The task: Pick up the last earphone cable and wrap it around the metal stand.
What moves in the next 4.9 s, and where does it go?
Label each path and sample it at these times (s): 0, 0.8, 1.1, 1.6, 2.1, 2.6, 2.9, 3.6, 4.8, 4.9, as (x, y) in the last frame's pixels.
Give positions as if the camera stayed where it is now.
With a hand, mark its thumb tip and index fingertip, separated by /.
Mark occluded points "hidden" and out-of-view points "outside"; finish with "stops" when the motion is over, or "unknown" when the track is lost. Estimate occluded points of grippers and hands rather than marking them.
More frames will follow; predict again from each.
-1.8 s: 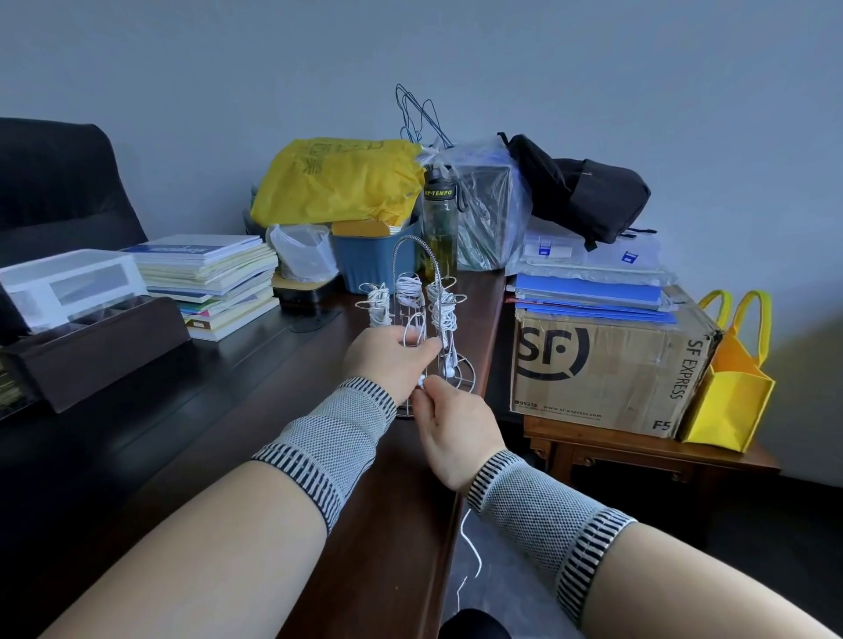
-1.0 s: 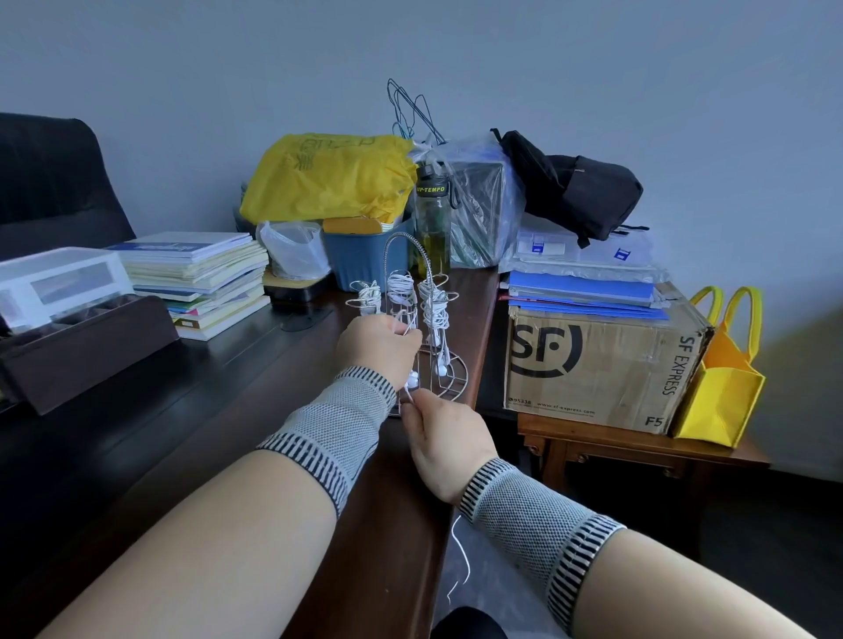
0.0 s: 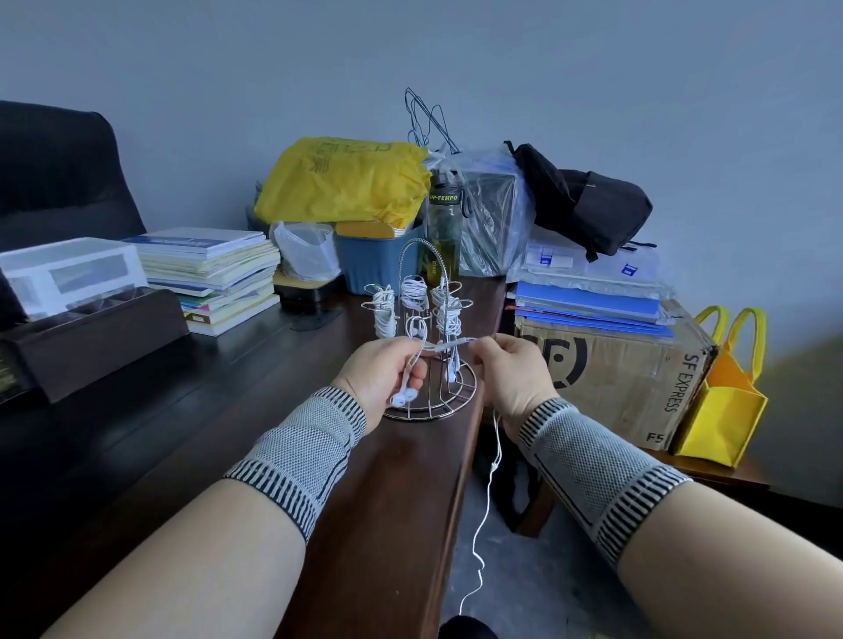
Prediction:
white earphone cable: (448, 345) (427, 329) (405, 372) (428, 357) (433, 350) (431, 347) (429, 351) (457, 369) (457, 418) (458, 417)
left hand: (416, 346)/(428, 358) (407, 341)/(419, 346) (421, 382)/(436, 396) (415, 370)/(426, 364) (420, 345)/(434, 366) (414, 348)/(429, 393) (420, 350)/(436, 375) (414, 357)/(435, 381) (417, 360)/(423, 358) (415, 361)/(424, 363)
right hand: (473, 345)/(471, 361) (443, 280)/(445, 305) (390, 320)/(411, 336) (420, 367)/(419, 385) (420, 361)/(437, 386) (446, 346)/(440, 328) (448, 353)/(440, 331) (517, 376)/(516, 396) (484, 477)/(495, 487) (490, 471)/(500, 481)

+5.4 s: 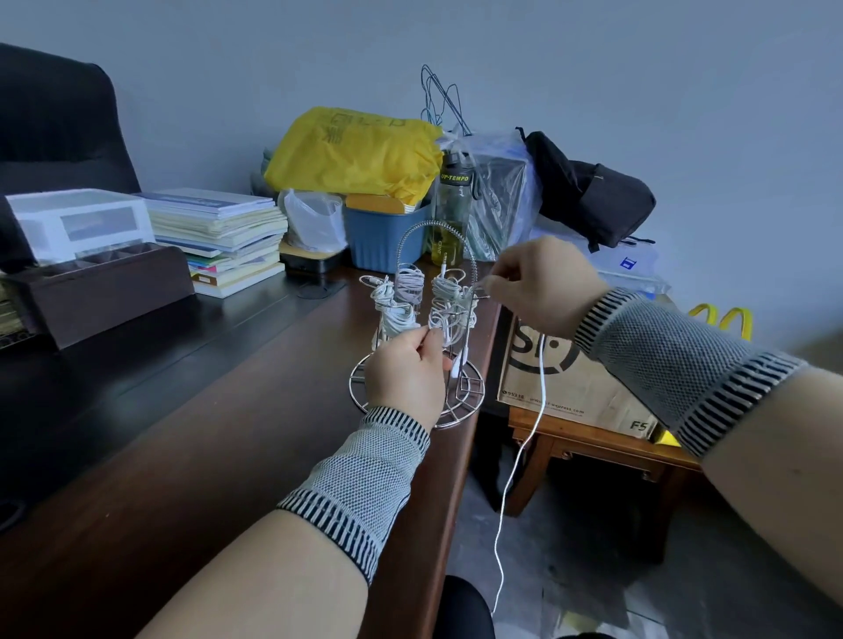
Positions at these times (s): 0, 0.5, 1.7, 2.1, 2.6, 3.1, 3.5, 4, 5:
white earphone cable: (454, 320) (450, 340) (458, 323) (454, 328) (502, 470) (449, 328) (453, 333) (450, 325) (445, 331)
left hand: (431, 326)/(444, 356) (431, 332)/(448, 360) (442, 326)/(449, 356) (441, 327)/(451, 354) (424, 350)/(436, 367) (439, 334)/(438, 366) (437, 327)/(450, 351) (436, 327)/(448, 353) (435, 335)/(446, 364)
right hand: (484, 274)/(494, 293) (413, 292)/(434, 304) (497, 289)/(506, 312) (451, 280)/(469, 285) (425, 331)/(434, 340) (465, 333)/(474, 353) (505, 345)/(519, 362) (462, 277)/(476, 295) (481, 353)/(470, 360)

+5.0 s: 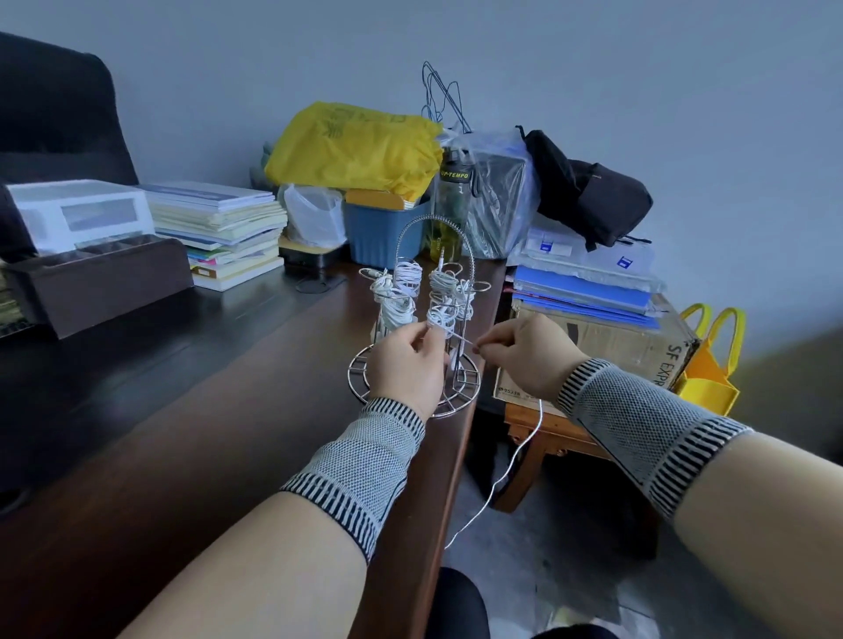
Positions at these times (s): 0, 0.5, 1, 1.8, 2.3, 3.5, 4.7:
white earphone cable: (445, 323) (445, 317) (447, 316) (440, 321) (427, 326) (430, 331) (415, 345)
left hand: (435, 326)/(446, 355) (436, 318)/(448, 347) (436, 317)/(448, 350) (433, 322)/(436, 352) (416, 329)/(424, 357) (438, 276)/(428, 293) (407, 348)/(416, 348)
right hand: (480, 345)/(469, 352) (520, 302)/(525, 321) (448, 261)/(454, 278) (463, 337)/(459, 341) (471, 360)/(440, 346) (455, 326)/(449, 347) (411, 351)/(409, 336)

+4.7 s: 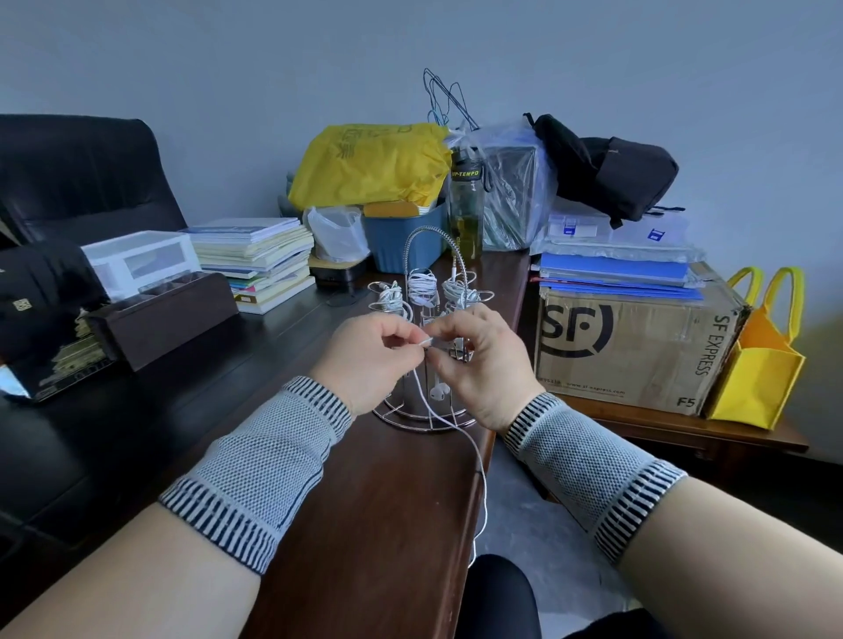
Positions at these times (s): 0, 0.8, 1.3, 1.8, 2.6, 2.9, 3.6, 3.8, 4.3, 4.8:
white earphone cable: (429, 345) (446, 323) (449, 326) (444, 332) (442, 334) (447, 330) (447, 330) (445, 331) (442, 342) (443, 333)
left hand: (422, 349)/(429, 348) (425, 290)/(431, 312) (426, 298)/(415, 314) (423, 327)/(421, 341) (426, 354)/(429, 357) (443, 292)/(448, 303) (409, 315)/(400, 338) (419, 323)/(406, 347) (429, 332)/(431, 345) (424, 333)/(428, 355)
right hand: (427, 352)/(423, 338) (462, 318)/(456, 337) (477, 308)/(486, 346) (465, 310)/(467, 332) (452, 331)/(457, 338) (468, 318)/(462, 338) (476, 313)/(486, 342) (468, 313)/(474, 339) (434, 349)/(425, 331) (456, 327)/(461, 336)

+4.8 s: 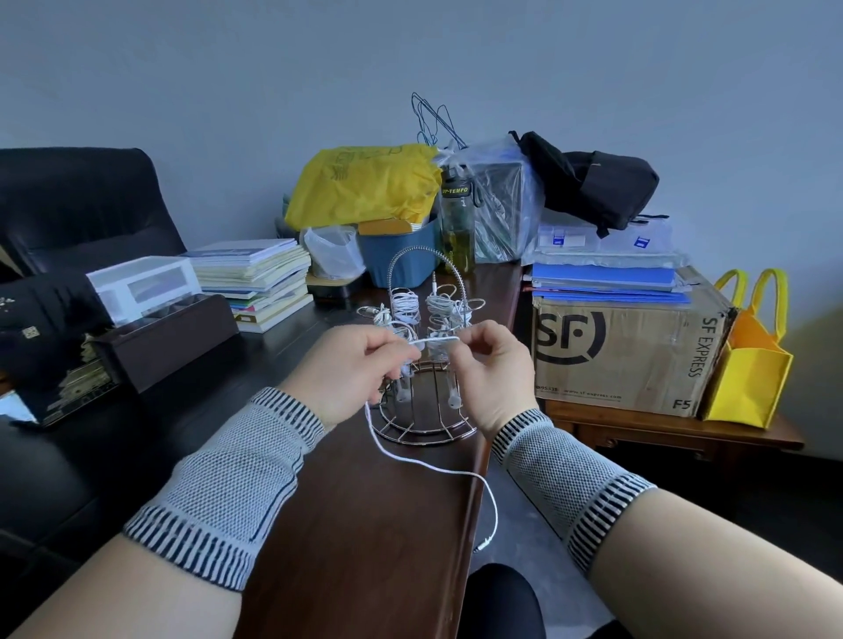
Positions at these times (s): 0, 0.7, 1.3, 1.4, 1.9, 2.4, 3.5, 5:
left hand: (416, 346)/(421, 366) (415, 321)/(413, 357) (410, 352)/(411, 390) (417, 356)/(410, 384) (412, 352)/(408, 389) (428, 297)/(424, 335) (422, 351)/(427, 366) (406, 302)/(399, 312)
right hand: (447, 339)/(452, 347) (464, 322)/(458, 350) (454, 334)/(460, 339) (448, 348)/(446, 348) (446, 352)/(446, 357) (457, 332)/(455, 345) (443, 353)/(443, 351) (460, 320)/(457, 357)

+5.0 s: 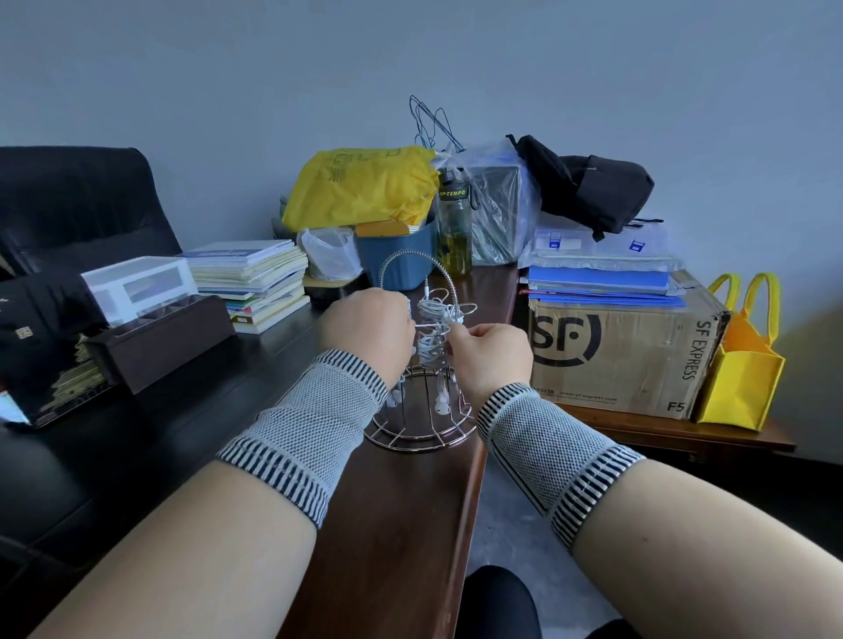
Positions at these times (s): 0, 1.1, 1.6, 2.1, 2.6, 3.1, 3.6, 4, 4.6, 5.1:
white earphone cable: (431, 344) (429, 345) (428, 348) (426, 350) (424, 352) (426, 351) (421, 350) (418, 348) (425, 354) (409, 351)
left hand: (405, 303)/(398, 314) (411, 378)/(430, 348) (427, 350)/(426, 339) (421, 355)/(416, 338) (415, 344)/(409, 332) (418, 345)/(417, 341) (407, 367)/(420, 366) (418, 350)/(421, 345) (410, 345)/(418, 339) (387, 363)/(399, 347)
right hand: (458, 322)/(455, 358) (424, 360)/(434, 375) (445, 348)/(449, 369) (447, 345)/(444, 362) (465, 362)/(469, 374) (425, 306)/(443, 324) (397, 338)/(393, 339) (428, 376)/(426, 368) (448, 352)/(439, 350) (431, 355)/(422, 347)

